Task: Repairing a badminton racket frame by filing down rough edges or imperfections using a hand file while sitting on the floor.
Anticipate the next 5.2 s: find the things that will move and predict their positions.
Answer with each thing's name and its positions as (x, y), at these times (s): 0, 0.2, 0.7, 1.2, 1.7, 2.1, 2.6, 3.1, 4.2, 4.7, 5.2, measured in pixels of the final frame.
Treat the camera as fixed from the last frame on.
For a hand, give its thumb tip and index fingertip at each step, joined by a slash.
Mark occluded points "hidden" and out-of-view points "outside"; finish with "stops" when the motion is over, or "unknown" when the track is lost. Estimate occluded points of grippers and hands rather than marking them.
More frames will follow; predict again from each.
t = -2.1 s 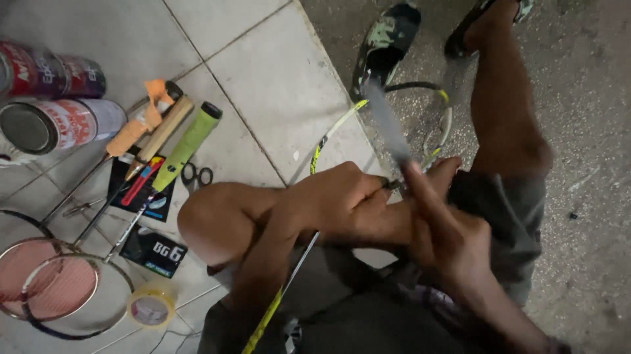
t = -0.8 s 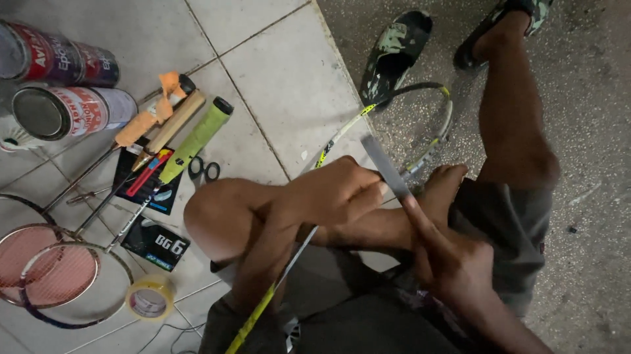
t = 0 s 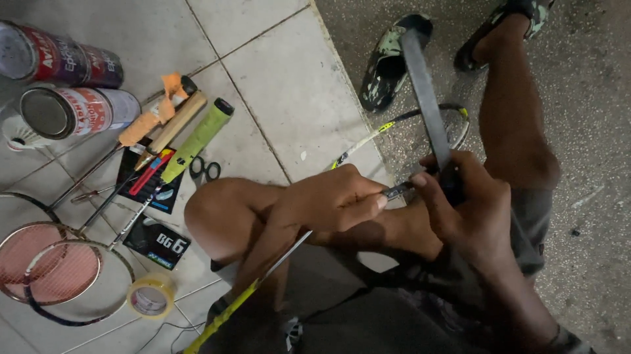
yellow and black unstrung badminton racket: (302, 239) (303, 243) (298, 230) (298, 223) (302, 223) (303, 221) (304, 225) (302, 224) (302, 228) (297, 225) (306, 233)
flat metal hand file: (432, 116) (434, 110) (440, 155) (388, 163) (423, 190) (371, 120) (394, 173) (403, 180) (421, 176) (412, 127) (388, 112)
left hand: (385, 203)/(351, 209) (390, 208)/(354, 215) (378, 184)/(343, 199) (381, 175)/(353, 191) (380, 176)/(352, 192) (378, 168)/(355, 187) (380, 176)/(349, 188) (376, 175)/(343, 189) (378, 183)/(345, 199) (378, 186)/(349, 200) (384, 190)/(357, 208)
right hand: (419, 176)/(429, 165) (415, 177)/(428, 170) (459, 227)/(476, 178) (421, 220)/(411, 191) (450, 247)/(445, 221) (408, 186)/(400, 158) (423, 229)/(414, 198) (438, 244)/(429, 210) (445, 242)/(441, 209) (435, 205)/(431, 175) (424, 185)/(415, 155)

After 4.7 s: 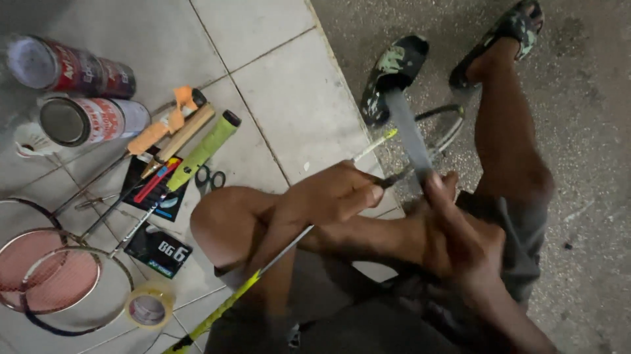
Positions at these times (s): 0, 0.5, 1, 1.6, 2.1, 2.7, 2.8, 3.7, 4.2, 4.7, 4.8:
yellow and black unstrung badminton racket: (304, 233) (311, 241) (315, 243) (319, 245) (318, 243) (311, 230) (317, 232) (303, 209) (291, 181) (288, 78) (286, 67)
flat metal hand file: (413, 143) (391, 128) (414, 214) (431, 186) (419, 132) (393, 164) (396, 124) (523, 100) (483, 92) (445, 55) (441, 40)
left hand: (381, 196)/(353, 209) (386, 201)/(361, 218) (383, 199)/(357, 210) (387, 205)/(360, 214) (392, 205)/(362, 214) (391, 187)/(360, 205) (395, 189)/(369, 210) (385, 176)/(359, 194) (375, 158)/(353, 175) (288, 81)/(307, 77) (284, 80)/(269, 63)
right hand: (435, 217)/(431, 187) (424, 197)/(416, 168) (443, 271)/(433, 243) (448, 249)/(445, 222) (433, 214)/(436, 178) (429, 222)/(417, 191) (428, 197)/(417, 165) (460, 164)/(497, 112) (442, 154)/(471, 159) (417, 105)/(441, 126) (414, 100)/(436, 118)

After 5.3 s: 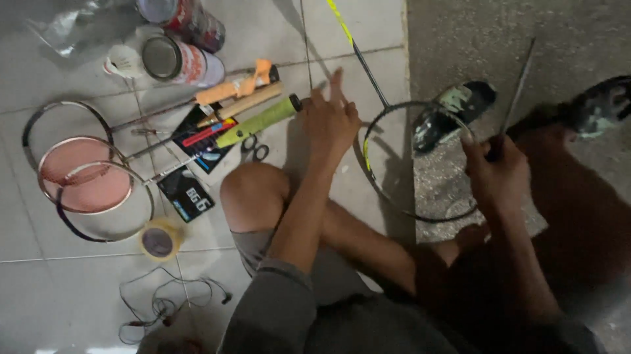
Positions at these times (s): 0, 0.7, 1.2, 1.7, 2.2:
yellow and black unstrung badminton racket: (369, 74) (362, 100) (358, 93) stops
flat metal hand file: (514, 100) (464, 144) (453, 139) (493, 123) (531, 76)
left hand: (348, 103)/(339, 75) (310, 155)/(309, 134) (317, 167)/(318, 140) (344, 162)/(341, 168) (350, 155)/(361, 158)
right hand: (468, 138)/(480, 164) (436, 160)/(429, 173) (423, 161)/(421, 166) (449, 146)/(450, 156) (492, 105)/(477, 104)

